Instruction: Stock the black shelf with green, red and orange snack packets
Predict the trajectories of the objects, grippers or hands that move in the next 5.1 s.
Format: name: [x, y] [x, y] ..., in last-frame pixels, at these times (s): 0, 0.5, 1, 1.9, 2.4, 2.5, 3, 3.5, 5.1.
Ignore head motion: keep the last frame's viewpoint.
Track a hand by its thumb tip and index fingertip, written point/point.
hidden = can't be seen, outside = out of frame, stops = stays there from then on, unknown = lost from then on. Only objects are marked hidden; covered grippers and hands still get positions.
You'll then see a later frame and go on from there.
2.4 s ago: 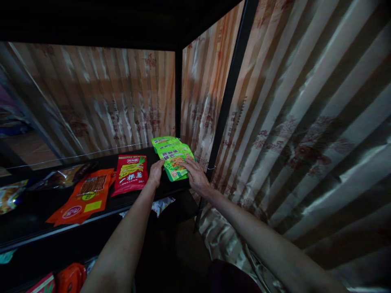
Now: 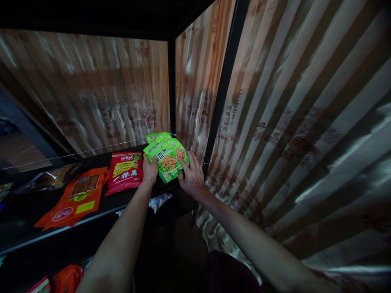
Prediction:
green snack packet: [159, 147] [160, 147] [159, 149] [159, 148] [164, 145] [165, 144] [165, 144] [165, 144] [168, 143]
left hand: [157, 156]/[149, 151] [157, 156]/[150, 151] [156, 157]/[151, 153] [157, 157]/[152, 154] [159, 157]/[156, 153] [158, 156]/[156, 153] [154, 153]/[154, 152] [156, 155]/[155, 154] [169, 167]/[159, 161]
right hand: [182, 174]/[178, 158] [184, 175]/[178, 158] [185, 178]/[179, 160] [177, 139]/[176, 138] [180, 142]/[181, 143] [181, 141]/[182, 143] [179, 139]/[182, 140] [180, 141]/[181, 141] [184, 150]/[182, 148]

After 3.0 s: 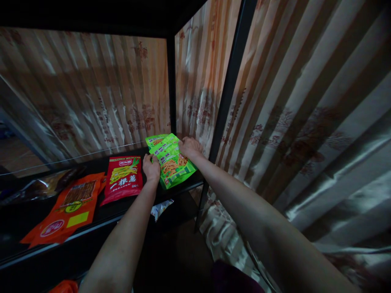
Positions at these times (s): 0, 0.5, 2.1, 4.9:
green snack packet: [174, 166] [174, 166] [168, 167] [164, 166]
left hand: [153, 157]/[154, 156] [156, 160]/[155, 158] [170, 173]/[159, 166] [153, 182]/[156, 168]
right hand: [180, 141]/[183, 143] [181, 144]/[182, 144] [185, 153]/[183, 151] [182, 152]/[180, 146]

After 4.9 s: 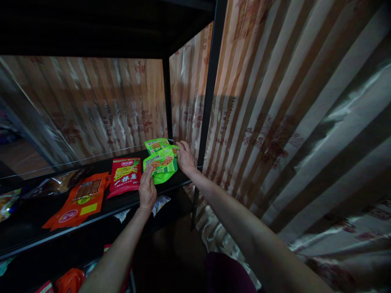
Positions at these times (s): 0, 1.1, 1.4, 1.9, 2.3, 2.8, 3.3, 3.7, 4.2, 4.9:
green snack packet: [161, 165] [172, 178] [168, 175] [170, 177] [169, 175] [173, 189] [168, 156] [168, 158] [167, 162] [167, 167]
green snack packet: [169, 151] hidden hidden [159, 153] stops
left hand: [152, 178]/[154, 167] [153, 196]/[157, 181] [152, 193]/[156, 178] [154, 192]/[159, 179] [157, 192]/[165, 179] [166, 214]/[174, 198] [161, 167]/[157, 160] [160, 171]/[159, 164] [161, 170]/[155, 163] [163, 170]/[158, 165]

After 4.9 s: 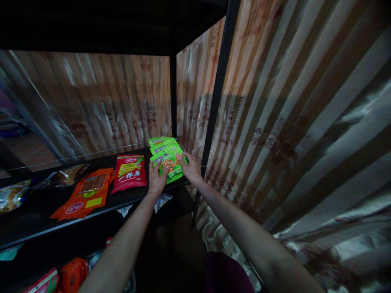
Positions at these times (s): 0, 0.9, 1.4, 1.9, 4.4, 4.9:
left hand: [167, 167]/[161, 162] [165, 166]/[161, 162] [163, 166]/[160, 163] [160, 161]/[158, 158] [168, 173]/[171, 162] [168, 173]/[171, 162]
right hand: [181, 158]/[181, 154] [183, 153]/[182, 151] [175, 148]/[176, 152] [181, 154]/[178, 152] unknown

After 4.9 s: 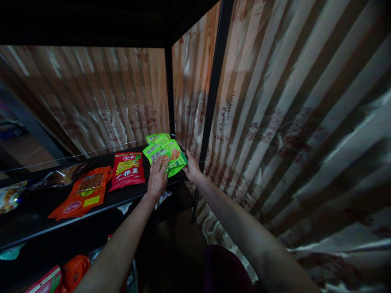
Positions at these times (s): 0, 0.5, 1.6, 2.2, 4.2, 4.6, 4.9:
green snack packet: [169, 158] [170, 159] [172, 164] [175, 164] [176, 167] stops
left hand: [166, 171]/[169, 159] [172, 172]/[174, 160] [160, 159]/[153, 156] [160, 157]/[157, 154] [165, 156]/[162, 154] stops
right hand: [187, 151]/[182, 154] [185, 151]/[183, 150] [174, 147]/[174, 142] [170, 143]/[170, 142] unknown

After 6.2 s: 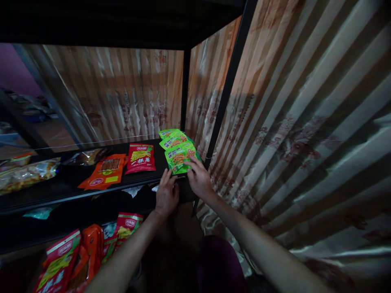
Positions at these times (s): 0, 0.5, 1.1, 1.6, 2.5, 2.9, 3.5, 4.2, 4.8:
red snack packet: [141, 158] [141, 158] [140, 158] [138, 157] [144, 161] [143, 160] [141, 157] [133, 190] [129, 234]
left hand: [175, 184]/[178, 176] [156, 222]/[161, 220] [147, 209]/[152, 206] [143, 198]/[149, 197] [137, 179]/[140, 175] [139, 180]/[140, 173] unknown
right hand: [190, 169]/[183, 163] [165, 189]/[158, 182] [146, 168]/[148, 162] [143, 167]/[147, 162] [149, 165]/[153, 157] [147, 162]/[153, 153] [150, 162]/[154, 149] [140, 188]/[146, 184] [142, 233]/[148, 218]

